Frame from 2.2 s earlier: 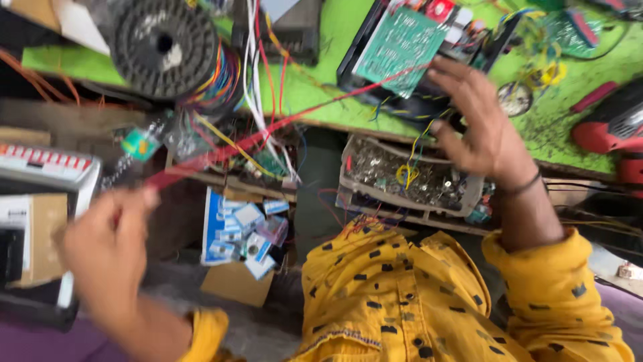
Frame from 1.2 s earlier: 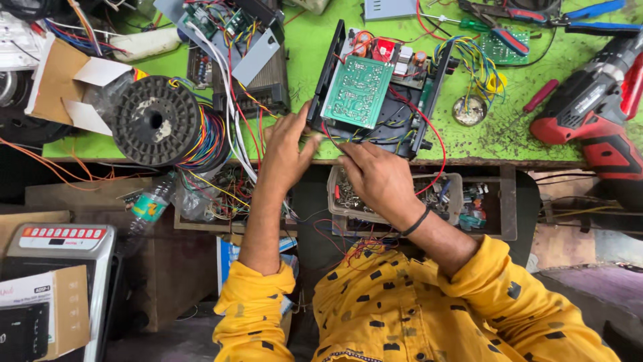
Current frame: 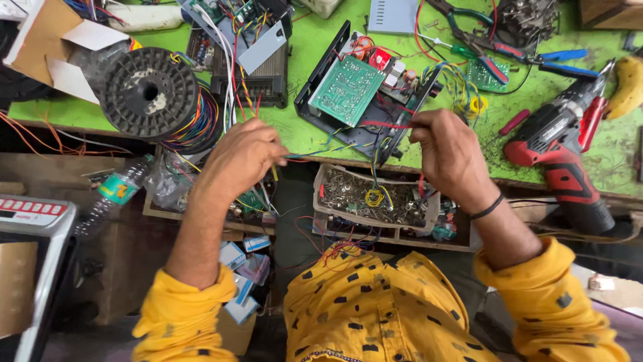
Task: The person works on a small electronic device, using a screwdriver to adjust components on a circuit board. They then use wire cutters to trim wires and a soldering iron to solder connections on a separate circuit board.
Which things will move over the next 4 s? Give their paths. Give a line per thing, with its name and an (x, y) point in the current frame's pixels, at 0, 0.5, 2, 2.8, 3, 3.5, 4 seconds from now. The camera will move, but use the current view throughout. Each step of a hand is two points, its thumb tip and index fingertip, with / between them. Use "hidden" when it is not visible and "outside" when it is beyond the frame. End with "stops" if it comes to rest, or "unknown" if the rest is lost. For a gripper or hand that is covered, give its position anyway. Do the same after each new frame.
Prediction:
red and black wire pair: (414, 129) (406, 163) (406, 166) (377, 181) (481, 123) (445, 160) (446, 168)
left hand: (276, 156)/(283, 155) (356, 167)/(340, 129) (320, 189)/(325, 172) (311, 183)/(324, 168) (383, 145)/(379, 122) (429, 148)/(376, 102) (435, 112)/(380, 73)
right hand: (416, 133)/(414, 123) (417, 160)/(425, 154) (321, 199)/(320, 203) (407, 268)/(393, 246) (533, 184)/(531, 159) (411, 87)/(417, 90) (416, 86)/(412, 80)

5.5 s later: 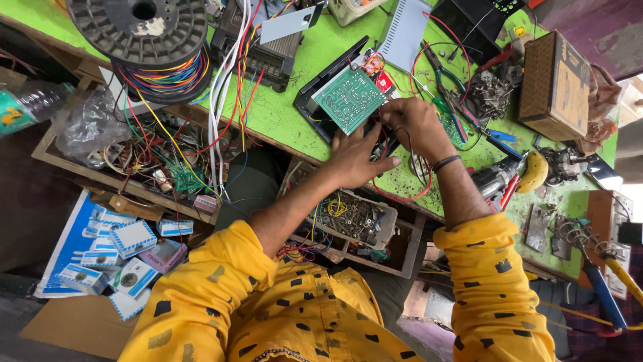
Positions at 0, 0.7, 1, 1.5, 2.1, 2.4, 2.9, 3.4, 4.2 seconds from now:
black open chassis with green circuit board: (357, 103) (356, 102) (361, 107) (361, 108) (356, 108) (350, 109) (348, 111) (342, 111) (357, 97)
red and black wire pair: (407, 196) (405, 193) (399, 175) (336, 131) (272, 151) (250, 145) (251, 141) (204, 110) (324, 122)
left hand: (412, 160)/(380, 111) (383, 169)/(358, 128) (337, 158)/(338, 135) (286, 152)/(284, 144) (168, 187)/(164, 177) (123, 178)/(119, 167) (132, 165)/(125, 158) (16, 122)/(9, 106) (294, 134)/(287, 130)
right hand: (384, 114)/(378, 108) (402, 141)/(397, 118) (414, 192)/(413, 158) (437, 154)/(429, 139) (337, 170)/(355, 140) (346, 153)/(360, 134) (348, 139)/(350, 131) (339, 142)/(346, 143) (351, 151)/(362, 135)

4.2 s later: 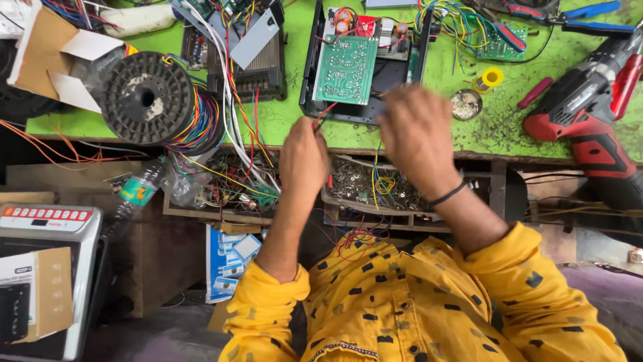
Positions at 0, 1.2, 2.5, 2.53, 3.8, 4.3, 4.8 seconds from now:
red and black wire pair: (327, 113) (324, 188) (400, 164) stops
left hand: (323, 127)/(316, 125) (290, 196)/(287, 194) (318, 191)/(312, 196) (315, 185)/(312, 189) (301, 117)/(305, 99) stops
right hand: (381, 121)/(386, 101) (352, 194)/(337, 179) (324, 200)/(318, 188) (326, 197)/(320, 186) (348, 143)/(344, 139) (335, 144)/(329, 142) (334, 140)/(326, 142)

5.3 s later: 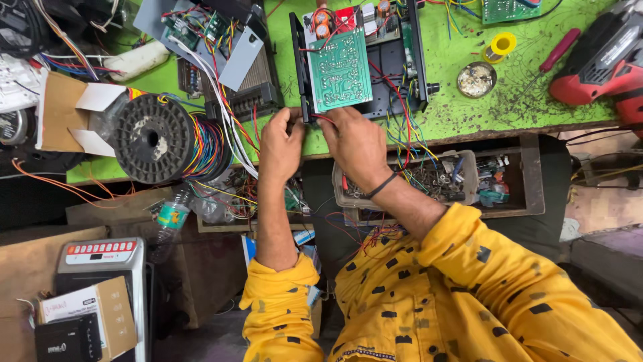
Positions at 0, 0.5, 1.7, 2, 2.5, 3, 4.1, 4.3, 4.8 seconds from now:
red and black wire pair: (407, 151) (406, 152) (284, 143) (285, 142) (287, 141) (319, 120) (326, 131) (321, 133) (321, 135)
left hand: (303, 120)/(305, 115) (303, 118)/(301, 118) (251, 186)/(246, 191) (253, 213)/(255, 216) (246, 208)/(233, 208) (317, 119)/(311, 115) (316, 130)/(312, 126) (310, 141)/(309, 134) (309, 135)/(308, 130)
right hand: (323, 123)/(328, 118) (316, 123)/(323, 118) (360, 161)/(356, 120) (397, 120)/(394, 106) (395, 107)/(389, 90) (407, 100)/(390, 98) (384, 132)/(370, 105) (380, 139)/(353, 111) (362, 145)/(348, 118)

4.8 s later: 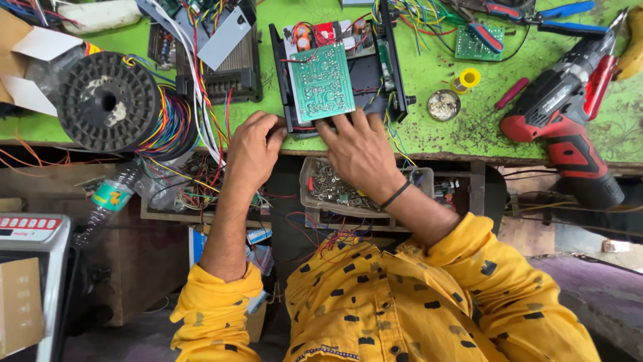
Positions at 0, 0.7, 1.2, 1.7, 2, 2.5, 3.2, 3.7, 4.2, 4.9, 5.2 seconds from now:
black open chassis with green circuit board: (339, 75) (323, 81) (313, 82) (327, 79) (332, 77) (338, 78) (340, 75) (345, 83) (345, 78) (377, 84) (373, 78)
red and black wire pair: (296, 131) (292, 132) (293, 130) (234, 136) stops
yellow, blue and green wire bundle: (412, 14) (412, 14) (412, 14) (412, 14) (412, 14) (412, 14) (412, 14) (423, 31) (456, 49) (450, 135) (427, 159)
left hand: (281, 130)/(281, 126) (260, 139)/(264, 128) (260, 137)/(259, 131) (308, 147)/(261, 105) (327, 122)/(271, 94) (304, 122)/(266, 80) (313, 132)/(275, 99) (314, 117)/(263, 89) (306, 119)/(269, 92) (345, 86)/(302, 55) (356, 69)/(304, 25)
right hand: (332, 149)/(322, 121) (317, 153)/(314, 121) (304, 169)/(304, 124) (336, 170)/(342, 137) (387, 123)/(399, 96) (384, 146)/(391, 117) (417, 22)/outside (406, 40)/(413, 26) (490, 18)/(455, 22) (425, 149)/(464, 91) (404, 178)/(429, 126)

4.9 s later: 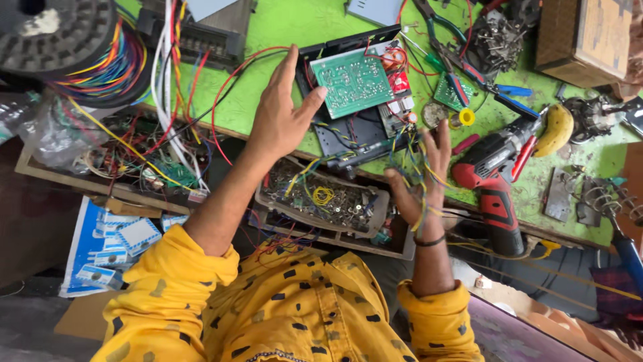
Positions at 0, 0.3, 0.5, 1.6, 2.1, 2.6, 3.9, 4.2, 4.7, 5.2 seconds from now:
black open chassis with green circuit board: (357, 99) (355, 91) (344, 91) (346, 103) stops
tangle of thin red and blue wires: (281, 246) (281, 246) (281, 246) (279, 237) (276, 240) (277, 241) (300, 276) (343, 208) (383, 168) (369, 193)
yellow, blue and green wire bundle: (417, 166) (393, 184) (356, 187) (383, 173) (362, 179) stops
left hand: (328, 90)/(290, 43) (343, 78)/(301, 15) (335, 68)/(310, 5) (256, 231)/(250, 228) (156, 173)/(152, 174) (194, 167)/(197, 169) (245, 280)/(241, 264) (212, 201)/(212, 183) (89, 128)/(88, 132) (153, 212)/(147, 211)
right hand: (385, 173)/(429, 130) (359, 195)/(395, 153) (354, 209)/(359, 174) (428, 199)/(423, 197) (408, 220)/(405, 216) (371, 229)/(369, 227) (348, 332)/(341, 339) (498, 221)/(483, 222) (610, 219)/(611, 216) (610, 208)/(589, 192)

